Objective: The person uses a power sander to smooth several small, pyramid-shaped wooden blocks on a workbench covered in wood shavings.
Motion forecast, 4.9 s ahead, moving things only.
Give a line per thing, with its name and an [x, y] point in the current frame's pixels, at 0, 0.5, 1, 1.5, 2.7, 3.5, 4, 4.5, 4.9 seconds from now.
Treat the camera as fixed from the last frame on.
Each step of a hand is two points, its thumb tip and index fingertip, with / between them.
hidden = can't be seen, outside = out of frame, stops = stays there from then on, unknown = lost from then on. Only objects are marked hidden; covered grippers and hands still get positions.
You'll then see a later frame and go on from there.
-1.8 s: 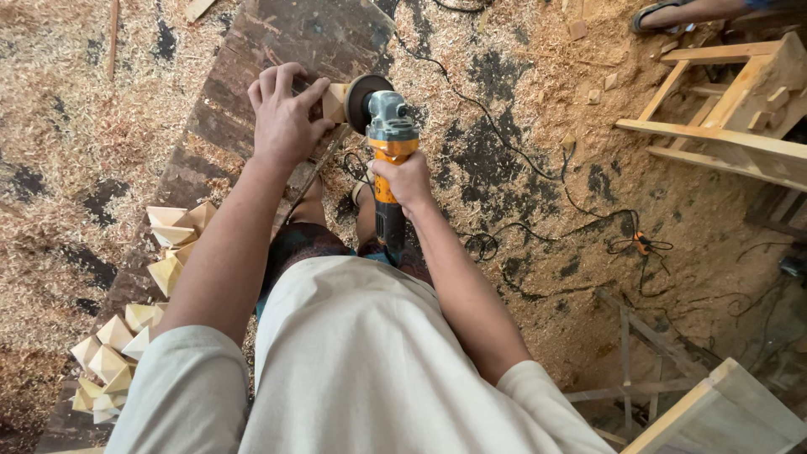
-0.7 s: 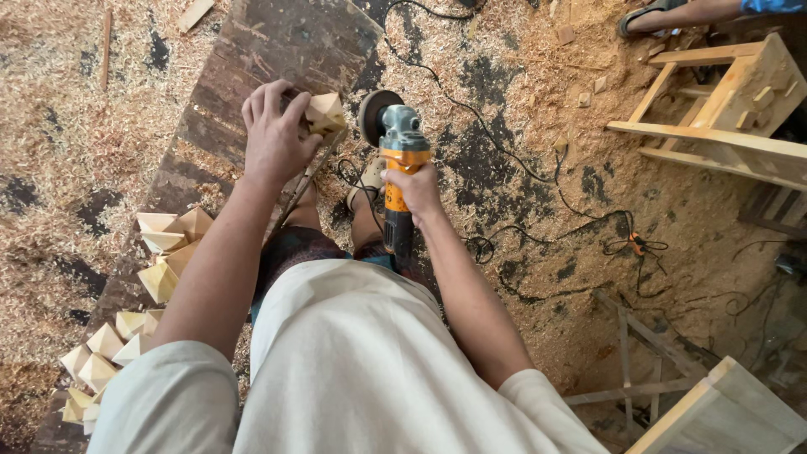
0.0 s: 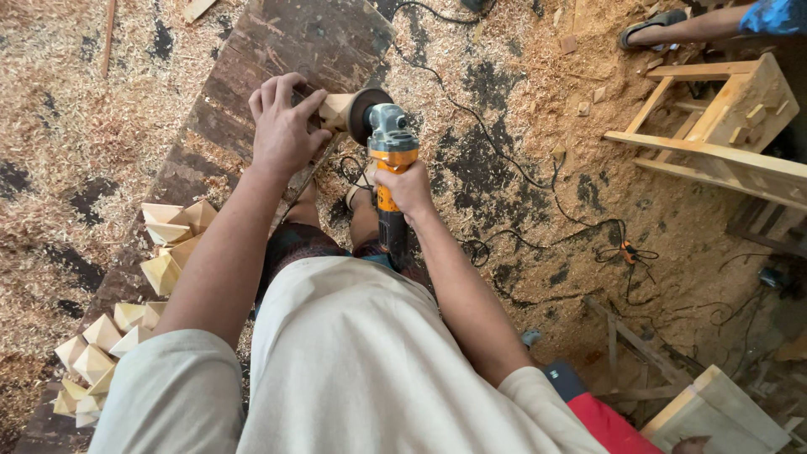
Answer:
orange and grey power sander: [391, 158] [385, 156] [409, 165] [413, 166] [396, 159] [414, 161] [408, 138] [402, 138] [416, 160]
left hand: [325, 139]/[322, 97] [323, 140]/[323, 99] [320, 140]/[321, 100] [337, 134]/[305, 92] [325, 142]/[319, 97] [328, 139]/[326, 96] unknown
right hand: [375, 174]/[375, 164] [370, 174]/[371, 167] [393, 170]/[398, 160] [396, 174]/[401, 163] [378, 172]/[380, 164] [393, 176]/[396, 167] [390, 152]/[399, 146] [384, 154]/[389, 152] [398, 169]/[405, 155]

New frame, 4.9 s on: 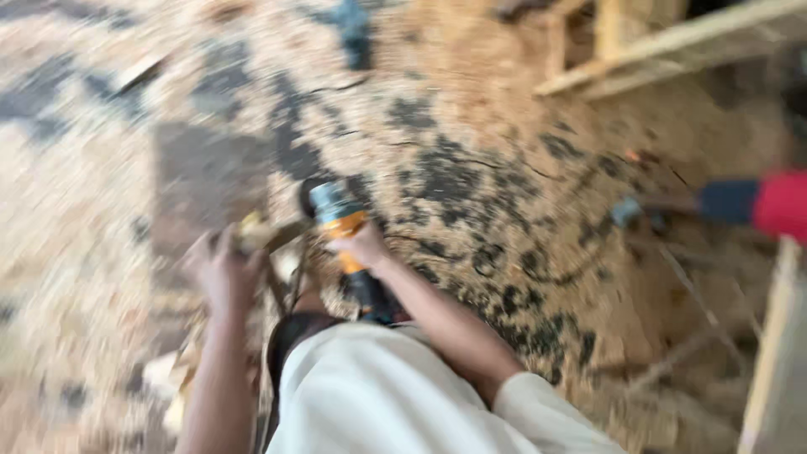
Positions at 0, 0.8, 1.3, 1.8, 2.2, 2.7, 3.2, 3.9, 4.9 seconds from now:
orange and grey power sander: [343, 230] [321, 264] [329, 255] [325, 258] [324, 255] [341, 248] [324, 255] [325, 252] [350, 239]
pyramid-shaped wooden block: [253, 230] [283, 241] [289, 232] stops
left hand: [261, 252]/[231, 228] [263, 266]/[240, 247] [265, 269]/[241, 243] [266, 268]/[241, 244] [266, 271]/[243, 245] [265, 269]/[241, 240] [276, 269]/[236, 248] [260, 269]/[237, 236] [271, 261]/[241, 227]
right hand: [330, 246]/[332, 230] [313, 283]/[313, 275] [319, 274]/[317, 264] [320, 276]/[317, 268] [317, 274]/[316, 265] [327, 264]/[328, 252] [316, 273]/[317, 264] [317, 271]/[317, 262] [339, 253]/[341, 245]

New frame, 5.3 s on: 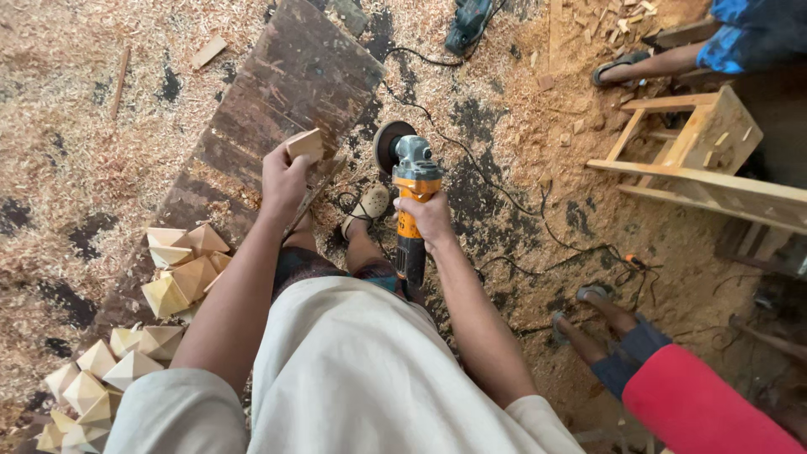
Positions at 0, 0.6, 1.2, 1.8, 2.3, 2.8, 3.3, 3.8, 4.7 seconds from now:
orange and grey power sander: [414, 192] [413, 185] [384, 157] [393, 194] [430, 196] [427, 147] [424, 141] [427, 147] [413, 159]
pyramid-shaped wooden block: [305, 146] [296, 135] [271, 178] [300, 143] [348, 84] [381, 44] [381, 44] [373, 61] [357, 99]
left hand: [309, 154]/[310, 132] [288, 144]/[302, 139] [226, 203]/[240, 202] [270, 173]/[270, 159] [299, 163]/[301, 148] [338, 150]/[338, 146] [350, 112]/[347, 100] [352, 83]/[352, 79] [324, 133]/[322, 109]
right hand: [397, 202]/[400, 191] [398, 197]/[400, 184] [372, 176]/[373, 159] [378, 205]/[379, 192] [413, 204]/[417, 193] [416, 151]/[419, 148] [417, 141]/[417, 139] [420, 146]/[419, 143] [411, 161]/[403, 154]

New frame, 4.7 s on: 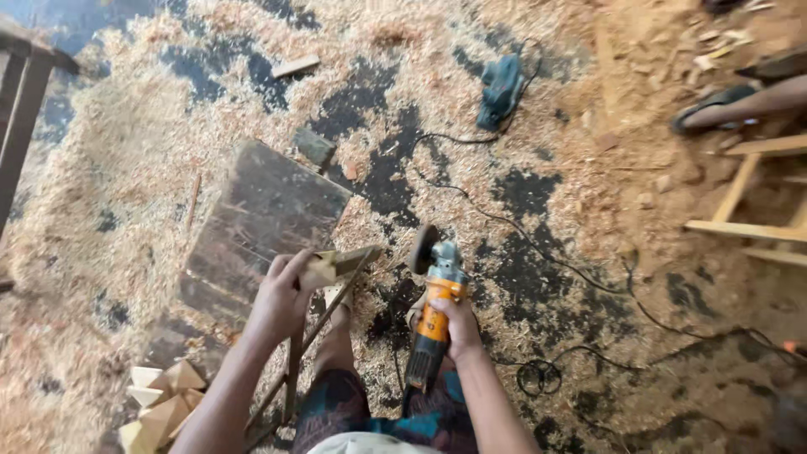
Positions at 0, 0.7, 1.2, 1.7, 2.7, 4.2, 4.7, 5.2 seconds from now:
orange and grey power sander: [439, 298] [376, 329] [362, 336] [373, 329] [440, 297] [419, 298] [390, 320] [387, 310]
pyramid-shaped wooden block: [318, 271] [285, 280] [295, 280] [306, 269] [388, 177] [325, 247] [274, 280] [156, 339]
left hand: [317, 280]/[316, 251] [294, 283]/[302, 257] [300, 279]/[310, 250] [298, 285]/[297, 242] [364, 252]/[358, 260] [320, 275]/[319, 240] [301, 291]/[280, 247] [246, 331]/[252, 333]
right hand: [434, 303]/[428, 288] [369, 326]/[363, 319] [361, 314]/[353, 313] [371, 317]/[363, 314] [448, 285]/[436, 285] [423, 291]/[409, 288] [390, 313]/[382, 305] [387, 299]/[383, 295]

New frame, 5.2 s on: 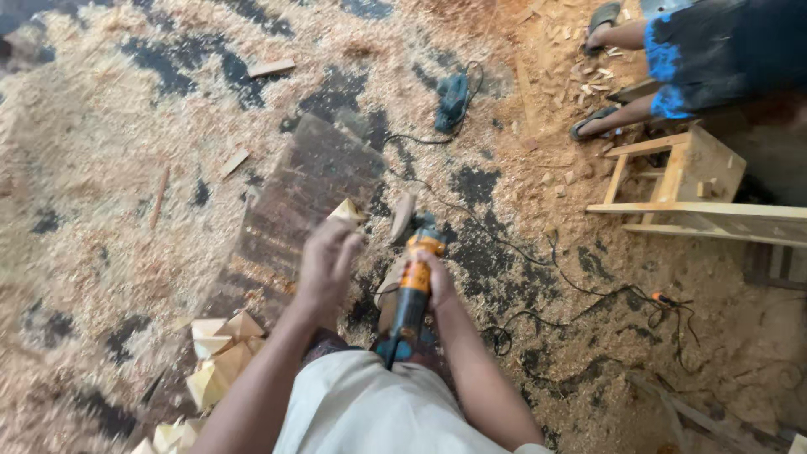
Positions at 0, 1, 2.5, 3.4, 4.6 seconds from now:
orange and grey power sander: [417, 261] [422, 252] [395, 246] [423, 256] [395, 242]
pyramid-shaped wooden block: [345, 214] [362, 192] [369, 192] [356, 191] [361, 192]
left hand: [367, 237]/[365, 243] [350, 197]/[350, 185] [356, 203]/[362, 176] [340, 209]/[342, 169] [350, 208]/[352, 173]
right hand: [421, 250]/[411, 251] [423, 238]/[413, 235] [394, 235]/[385, 239] [422, 249]/[412, 250] [391, 232]/[381, 236]

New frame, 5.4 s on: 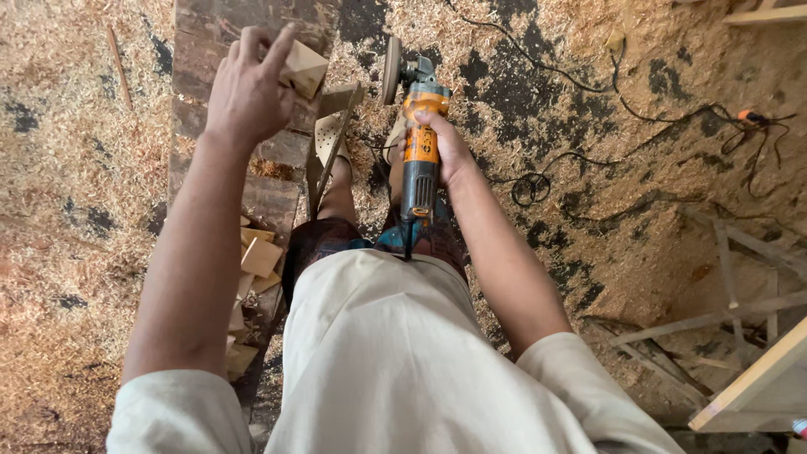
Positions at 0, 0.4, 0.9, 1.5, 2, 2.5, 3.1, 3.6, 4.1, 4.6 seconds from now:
orange and grey power sander: [422, 130] [395, 120] [384, 124] [420, 126] [466, 130] [373, 89] [316, 126] [316, 146] [338, 156] [357, 188]
pyramid-shaped wooden block: [303, 69] [317, 55] [321, 55] [288, 68] [269, 144] [167, 325] [177, 449] [195, 414] outside hidden
left hand: [286, 91]/[280, 37] [311, 80]/[295, 27] [311, 78]/[302, 28] [302, 87]/[261, 61] [276, 137]/[288, 125] [203, 279]/[218, 265] [178, 425]/[197, 420] [216, 398]/[219, 396] [180, 354]/[142, 353] [201, 307]/[188, 275]
right hand: [415, 117]/[403, 120] [389, 105]/[376, 111] [376, 111]/[365, 117] [414, 117]/[402, 119] [471, 111]/[449, 111] [368, 72]/[359, 84] [297, 117]/[291, 114] [297, 130]/[292, 128] [324, 139]/[321, 141] [342, 175]/[338, 167]

